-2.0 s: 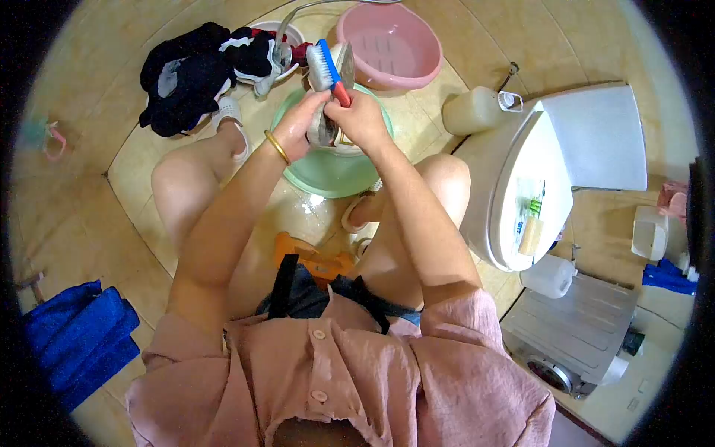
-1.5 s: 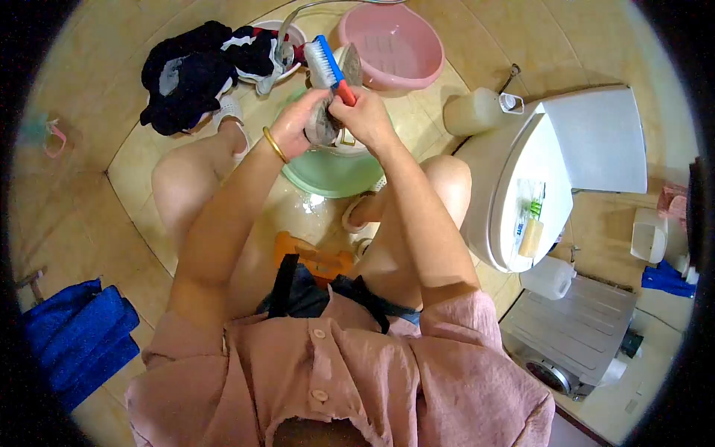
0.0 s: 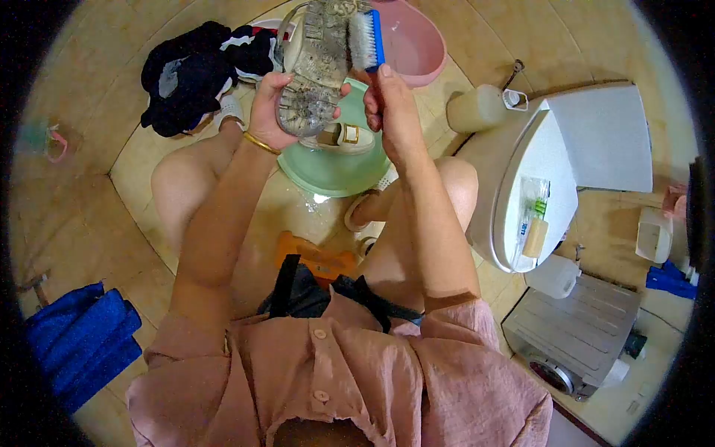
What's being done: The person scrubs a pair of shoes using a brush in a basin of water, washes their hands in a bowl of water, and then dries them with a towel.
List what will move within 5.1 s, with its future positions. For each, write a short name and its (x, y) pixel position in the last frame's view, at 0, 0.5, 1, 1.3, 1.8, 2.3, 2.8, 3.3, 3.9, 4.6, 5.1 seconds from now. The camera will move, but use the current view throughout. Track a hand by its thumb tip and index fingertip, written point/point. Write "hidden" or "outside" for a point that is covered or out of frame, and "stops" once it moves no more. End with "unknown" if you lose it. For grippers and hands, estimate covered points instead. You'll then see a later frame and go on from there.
blue and red scrub brush: (372, 56) (370, 59) (366, 45) (370, 60) (326, 92) (366, 72) (425, 81) (433, 75) (432, 70) (408, 70) (346, 81)
white loafer with gold buckle: (316, 65) (322, 60) (337, 81) (343, 91) (346, 85) (344, 112) (357, 100) (353, 91) (339, 86) (324, 100) (288, 109)
left hand: (287, 72)/(334, 64) (314, 81)/(330, 71) (337, 113)/(336, 83) (338, 123)/(338, 96) (330, 133)/(329, 107) (335, 151)/(352, 124) (331, 141)/(349, 119) (332, 104)/(338, 96) (328, 92)/(338, 89) (296, 72)/(336, 67) (331, 94)/(337, 83)
right hand: (386, 67)/(368, 83) (377, 70)/(370, 65) (365, 72)/(375, 43) (369, 87)/(378, 61) (339, 109)/(345, 79) (363, 84)/(382, 67) (398, 81)/(403, 90) (399, 75)/(408, 83) (393, 76)/(400, 81) (373, 91)/(377, 87) (354, 98)/(372, 68)

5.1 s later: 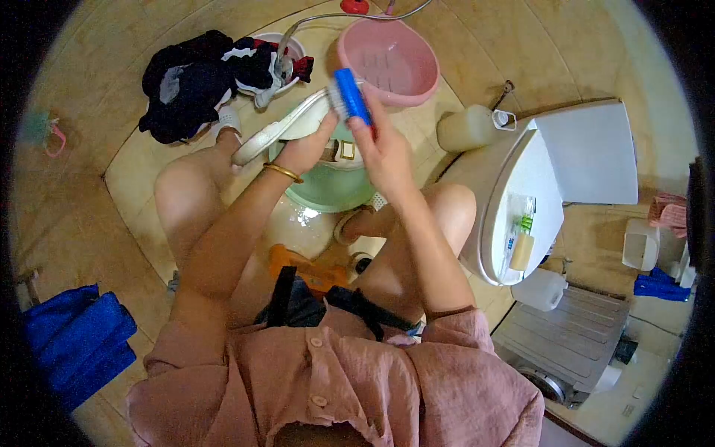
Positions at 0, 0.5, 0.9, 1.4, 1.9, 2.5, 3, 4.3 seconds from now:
blue and red scrub brush: (352, 101) (375, 95) (339, 101) (464, 89) (420, 136) (404, 146) (403, 155) (415, 143)
white loafer with gold buckle: (293, 123) (305, 127) (292, 128) (312, 126) (326, 130) (343, 124) stops
white loafer with gold buckle: (341, 153) (341, 153) (341, 153) (341, 153) (341, 153) (344, 157) (350, 166) (396, 146)
left hand: (337, 112)/(342, 101) (343, 130)/(345, 111) (333, 129)/(335, 115) (317, 112)/(323, 122) (323, 121)/(313, 125) (333, 162)/(336, 157) (343, 153)/(356, 156) (386, 136)/(402, 137)
right hand: (360, 117)/(376, 89) (366, 120)/(374, 94) (340, 133)/(349, 103) (461, 102)/(466, 89) (429, 141)/(412, 133) (412, 151)/(396, 150) (411, 160)/(395, 159) (407, 151)/(422, 140)

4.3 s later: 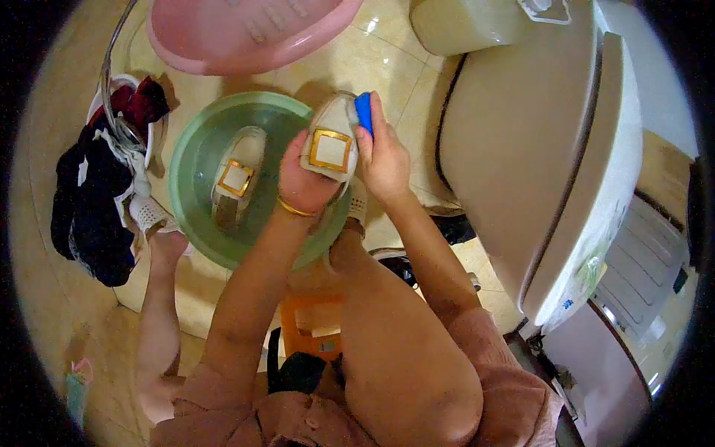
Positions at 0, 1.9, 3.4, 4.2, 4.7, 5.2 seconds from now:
blue and red scrub brush: (364, 116) (293, 154) (379, 98) (352, 136) (380, 100) (392, 81)
white loafer with gold buckle: (331, 145) (235, 189) (322, 140) (321, 140) (324, 132) (329, 122)
left hand: (305, 135)/(333, 120) (243, 196)/(247, 180) (370, 135)/(364, 104) (364, 133)/(354, 115) (372, 131)/(372, 115) (366, 129)/(363, 112)
right hand: (356, 142)/(376, 103) (296, 170)/(298, 137) (377, 122)/(395, 88) (353, 159)/(370, 120) (376, 116)/(390, 92) (385, 92)/(401, 76)

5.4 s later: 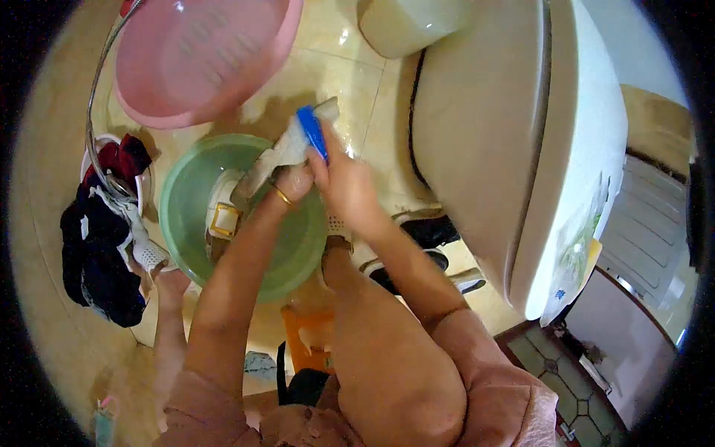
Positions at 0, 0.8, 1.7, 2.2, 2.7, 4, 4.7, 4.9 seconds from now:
blue and red scrub brush: (313, 134) (351, 88) (328, 133) (320, 182) (301, 155) (332, 115) (336, 190) (332, 103)
white loafer with gold buckle: (279, 156) (277, 130) (292, 178) (295, 175) (295, 168) stops
left hand: (315, 143)/(317, 134) (285, 136)/(298, 128) (297, 155)/(311, 138) (281, 152)/(302, 139) (281, 153)/(301, 138) (279, 148)/(298, 129) (277, 156)/(292, 135) (280, 149)/(298, 128)
right hand: (314, 151)/(329, 122) (352, 89)/(338, 101) (327, 156)/(337, 124) (325, 197)/(320, 166) (315, 181)/(312, 148) (335, 142)/(345, 115) (340, 196)/(344, 171) (340, 130)/(346, 106)

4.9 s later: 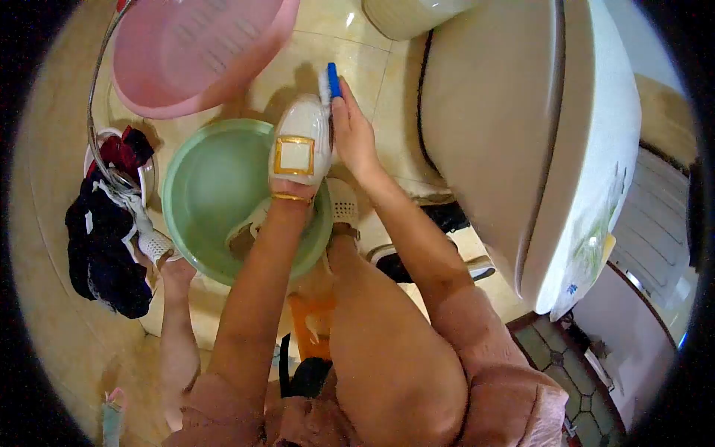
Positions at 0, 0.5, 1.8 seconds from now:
blue and red scrub brush: (333, 86) (326, 81) (344, 107)
white loafer with gold buckle: (298, 151) (298, 153) (283, 172)
left hand: (281, 134)/(299, 113) (277, 134)/(295, 112) (302, 165)/(297, 146)
right hand: (341, 113)/(348, 90) (340, 104)/(346, 81) (345, 124)/(349, 106)

